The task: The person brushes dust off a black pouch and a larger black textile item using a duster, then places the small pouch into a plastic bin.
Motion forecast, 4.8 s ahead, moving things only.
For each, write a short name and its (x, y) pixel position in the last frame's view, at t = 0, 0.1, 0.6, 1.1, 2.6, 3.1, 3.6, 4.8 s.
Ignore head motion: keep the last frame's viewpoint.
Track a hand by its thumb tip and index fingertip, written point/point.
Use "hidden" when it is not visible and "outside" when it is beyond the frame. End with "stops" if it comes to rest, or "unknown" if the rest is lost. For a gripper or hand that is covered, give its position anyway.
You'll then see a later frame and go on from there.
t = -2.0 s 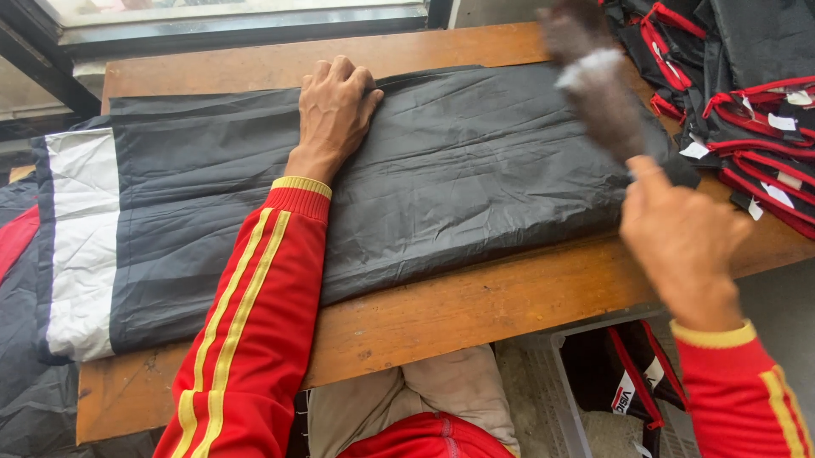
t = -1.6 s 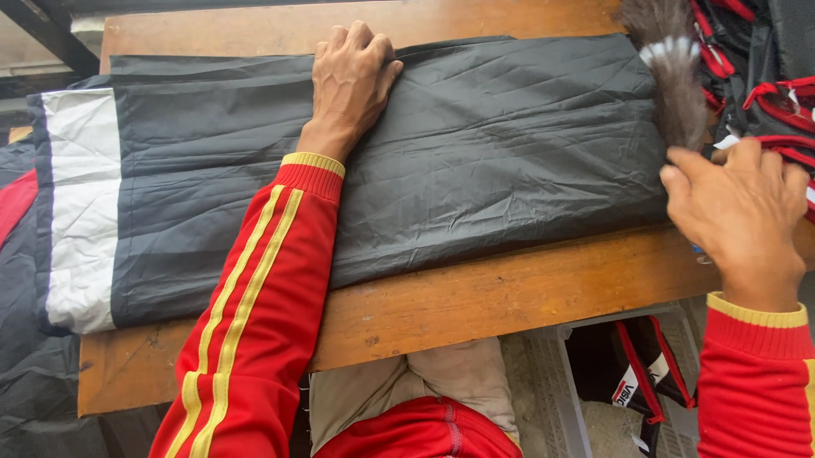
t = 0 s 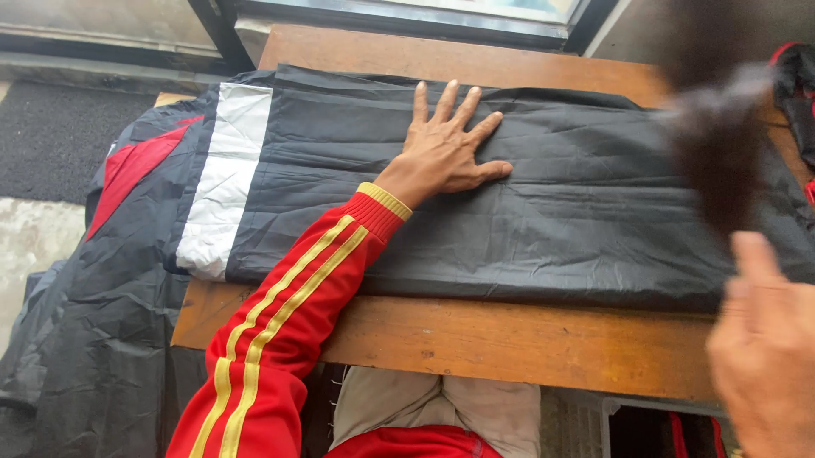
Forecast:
brown feather duster with blue handle: (723, 146) (569, 178) (686, 160) (791, 165) (591, 87) outside outside (781, 232)
folded black fabric cover with silver stripe: (490, 197) (490, 197) (490, 197) (490, 197) (476, 264) (479, 59) (426, 187) (426, 187)
left hand: (512, 167)/(500, 112) (510, 163)/(497, 116) (513, 158)/(505, 106) (512, 156)/(505, 105) (369, 150)/(353, 135) (206, 40)/(203, 46) (335, 292)/(361, 224) (666, 237)/(660, 168)
right hand: (745, 286)/(742, 235) (651, 309)/(640, 250) (735, 299)/(727, 249) outside (646, 204)/(695, 178) outside (719, 244)/(724, 277) (794, 359)/(803, 308)

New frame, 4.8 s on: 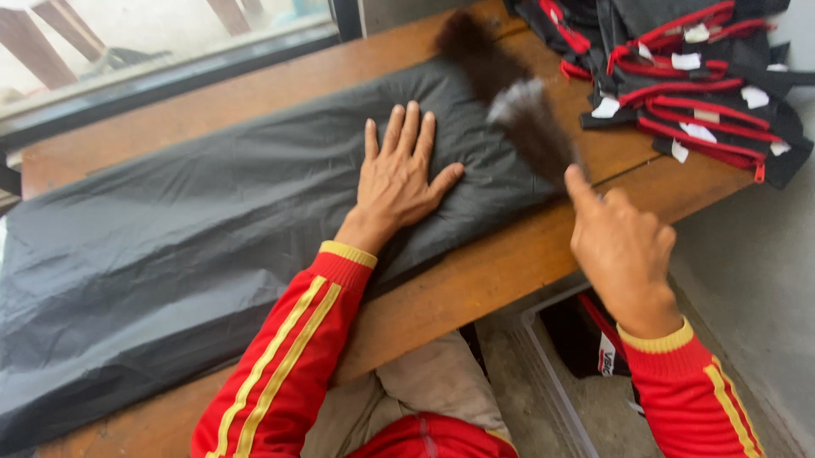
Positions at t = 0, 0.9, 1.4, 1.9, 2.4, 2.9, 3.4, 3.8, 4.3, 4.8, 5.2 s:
brown feather duster with blue handle: (530, 121) (507, 102) (380, 174) (407, 142) (419, 119) (483, 125) (254, 231) (441, 131) (416, 157) (338, 117) (248, 183)
left hand: (461, 167)/(429, 113) (454, 166)/(428, 118) (339, 165)/(326, 124) (347, 156)/(323, 118) (348, 155)/(324, 118) (267, 161)/(255, 132) (241, 186)/(217, 136) (227, 168)/(204, 136) (231, 169)/(208, 137) (226, 170)/(201, 138) (231, 174)/(204, 145)
right hand: (586, 213)/(575, 170) (567, 185)/(548, 154) (481, 254)/(439, 214) (466, 237)/(455, 192) (472, 220)/(464, 173) (524, 206)/(518, 176) (328, 318)/(300, 276) (492, 213)/(484, 182) (472, 237)/(464, 200) (409, 210)/(396, 164) (289, 257)/(291, 221)

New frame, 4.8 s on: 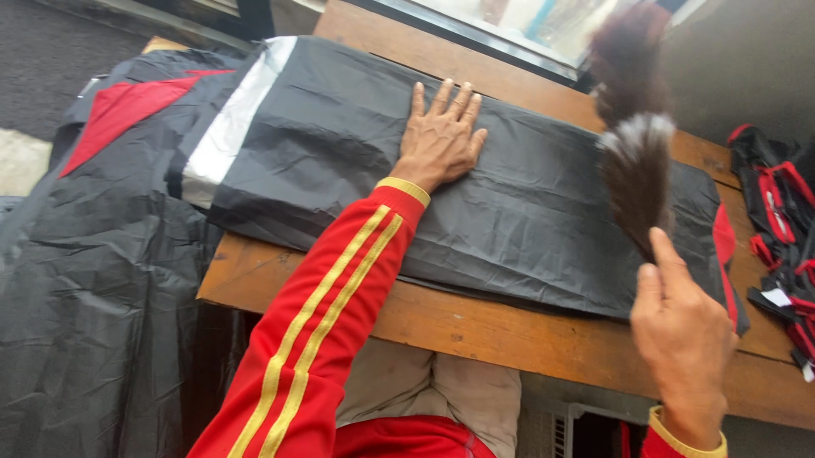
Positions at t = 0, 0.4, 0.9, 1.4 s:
brown feather duster with blue handle: (638, 165) (510, 156) (558, 172) (558, 172)
folded black fabric cover with silver stripe: (465, 191) (465, 191) (465, 191) (537, 207)
left hand: (486, 131)/(479, 93) (484, 136)/(476, 100) (535, 146)/(525, 108) (331, 43)/(312, 35)
right hand: (649, 273)/(658, 231) (511, 234)/(514, 206) (579, 197)/(591, 173) (582, 204)/(595, 176)

